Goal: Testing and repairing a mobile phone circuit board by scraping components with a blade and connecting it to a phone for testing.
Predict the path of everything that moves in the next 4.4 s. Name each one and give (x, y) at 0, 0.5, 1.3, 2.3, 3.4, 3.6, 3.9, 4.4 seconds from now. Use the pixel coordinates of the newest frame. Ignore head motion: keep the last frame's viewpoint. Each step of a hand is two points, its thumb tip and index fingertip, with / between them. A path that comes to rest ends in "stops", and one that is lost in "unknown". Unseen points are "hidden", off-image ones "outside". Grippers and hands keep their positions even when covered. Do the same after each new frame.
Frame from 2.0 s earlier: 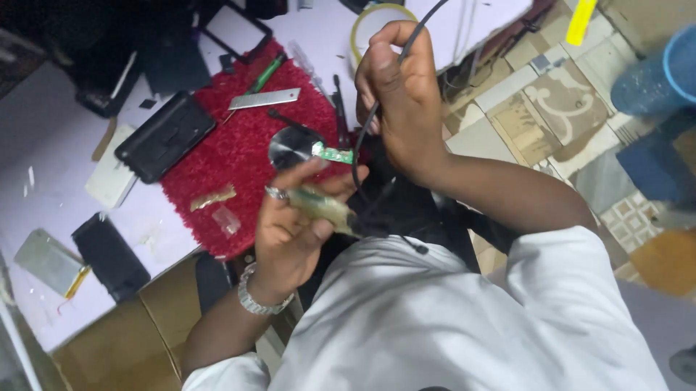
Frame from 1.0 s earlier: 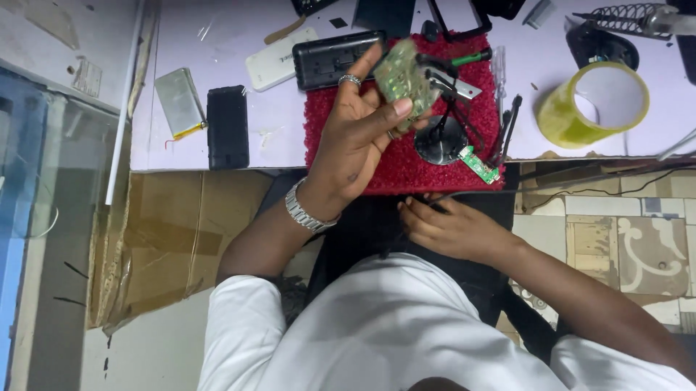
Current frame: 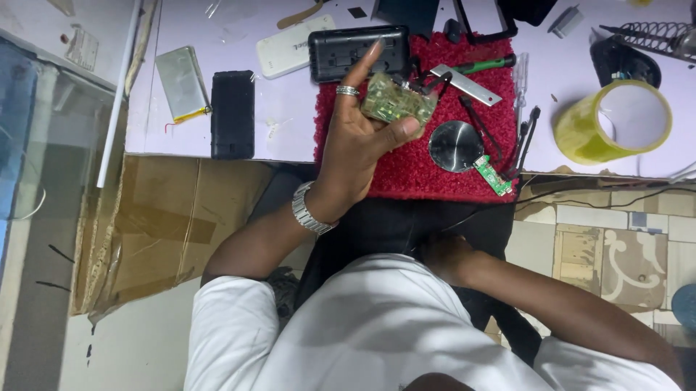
tape-wrapped circuit board with short leads: (399, 103) (396, 110) (406, 124) (411, 125) (413, 123) (405, 126) (410, 130) (416, 132)
long black charging cable: (470, 218) (467, 219) (459, 153) (451, 151) (449, 144) (445, 144) (452, 148) (455, 148)
left hand: (414, 126)/(374, 48) (415, 128)/(381, 61) (400, 123)/(382, 64) (417, 140)/(397, 76) (391, 122)/(392, 75) (390, 128)/(386, 81) (358, 116)/(392, 81) (359, 117)/(400, 83)
right hand: (423, 260)/(428, 260) (408, 245)/(404, 245) (455, 162)/(459, 146) (450, 161)/(450, 147) (445, 152)/(450, 137) (444, 157)/(442, 135) (454, 156)/(451, 135) (457, 151)/(458, 138)

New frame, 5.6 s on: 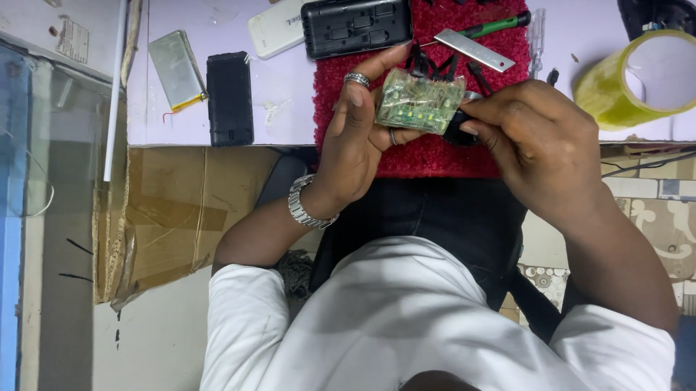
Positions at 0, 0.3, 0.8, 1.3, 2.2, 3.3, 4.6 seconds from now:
tape-wrapped circuit board with short leads: (420, 103) (421, 103) (420, 104) (423, 105) (397, 115) (374, 124) (359, 120)
long black charging cable: (462, 119) (463, 119) (464, 119) (468, 120) (441, 127) (425, 140) (423, 159)
left hand: (359, 94)/(399, 52) (360, 96)/(401, 52) (356, 91)/(401, 54) (360, 89)/(403, 56) (346, 50)/(375, 45) (382, 99)/(343, 14) (371, 240)/(381, 255)
right hand: (465, 119)/(467, 107) (465, 119)/(468, 109) (464, 119)/(468, 108) (470, 124)/(472, 111) (445, 130)/(441, 117) (456, 164)/(453, 160) (422, 251)/(403, 256)

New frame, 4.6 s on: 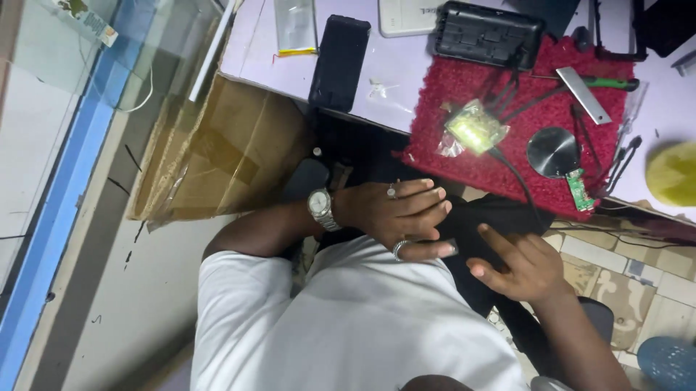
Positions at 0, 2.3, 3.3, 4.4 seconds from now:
smartphone in blue case: hidden hidden (460, 96) (414, 48)
left hand: (439, 237)/(455, 254) (464, 245)/(509, 216) (401, 51)/(506, 79) (362, 22)/outside

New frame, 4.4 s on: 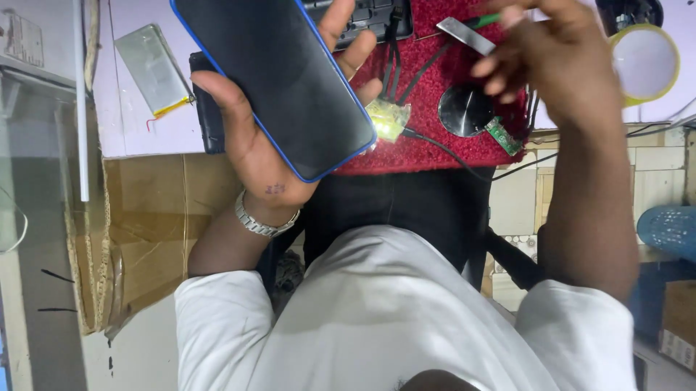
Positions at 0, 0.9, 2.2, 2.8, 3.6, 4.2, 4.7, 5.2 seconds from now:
smartphone in blue case: (277, 76) (304, 65) (283, 76) (274, 80) (316, 83) (350, 91) stops
left hand: (203, 78)/outside (230, 59)/outside (166, 46)/(243, 7) (159, 52)/(238, 13) (236, 54)/(344, 22) (330, 70)/(379, 59) (322, 62)/(374, 67) (320, 63)/(358, 61)
right hand: (503, 18)/(490, 19) (442, 94)/(494, 73) (418, 33)/(420, 30) (415, 93)/(414, 93) (387, 107)/(404, 9) (395, 68)/(408, 37) (419, 80)/(403, 76) (408, 76)/(427, 95)

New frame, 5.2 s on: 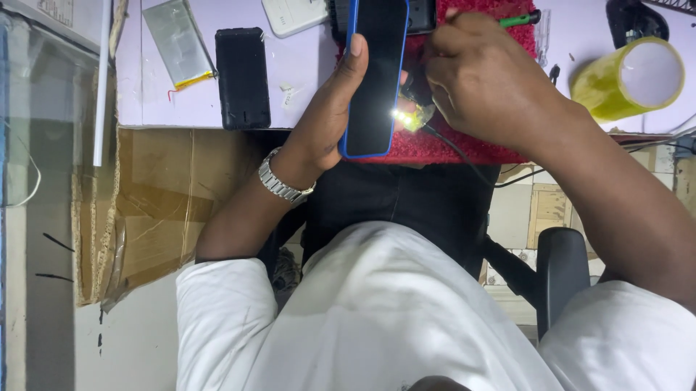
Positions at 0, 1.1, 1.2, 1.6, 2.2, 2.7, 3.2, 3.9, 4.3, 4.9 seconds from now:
tape-wrapped circuit board with short leads: (413, 112) (414, 110) (414, 110) (410, 114) (411, 107) (411, 111) (404, 103) (396, 112) (402, 113) (408, 124)
smartphone in blue case: (376, 71) (372, 70) (372, 71) (372, 77) (367, 73) (369, 70) (365, 25) (365, 6) (372, 11) (386, 31)
left hand: (355, 39)/(385, 46) (347, 36)/(393, 38) (347, 37)/(393, 35) (347, 40)/(362, 22) (338, 34)/(391, 42) (342, 32)/(397, 47) outside outside outside outside
right hand: (432, 65)/(449, 85) (429, 70)/(448, 47) (438, 70)/(454, 35) (419, 52)/(421, 48) (428, 55)/(471, 32) (403, 88)/(416, 73) (406, 72)/(422, 75) (396, 97)/(404, 95) (405, 91)/(419, 91) (416, 95)/(430, 98)

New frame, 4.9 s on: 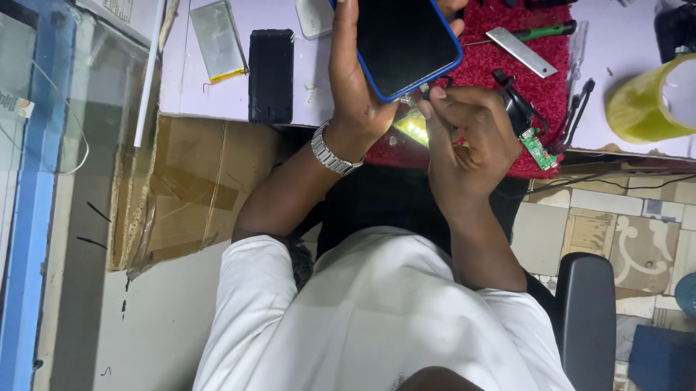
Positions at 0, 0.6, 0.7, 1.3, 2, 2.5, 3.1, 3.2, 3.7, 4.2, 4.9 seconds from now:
tape-wrapped circuit board with short leads: (414, 127) (405, 125) (406, 124) (405, 122) (405, 123) (405, 123) (405, 123) (405, 123) (410, 124) (400, 125) (395, 126)
smartphone in blue case: (400, 36) (376, 42) (378, 40) (375, 42) (362, 33) (363, 35) (366, 34) (367, 34) (378, 38) (373, 43) (370, 40)
left hand: (347, 1)/outside (327, 13)/outside (336, 10)/outside (352, 17)/(413, 8) (282, 44)/outside (284, 44)/outside (287, 43)/outside (289, 41)/outside (294, 27)/outside (293, 40)/(434, 0) (302, 44)/(427, 0)
right hand: (424, 99)/(437, 102) (410, 103)/(422, 110) (411, 101)/(422, 106) (414, 99)/(422, 106) (349, 217)/(354, 203) (305, 246)/(311, 238) (302, 248)/(308, 239) (304, 246)/(309, 237) (399, 113)/(417, 101) (413, 108)/(419, 109) (415, 112)/(423, 115)

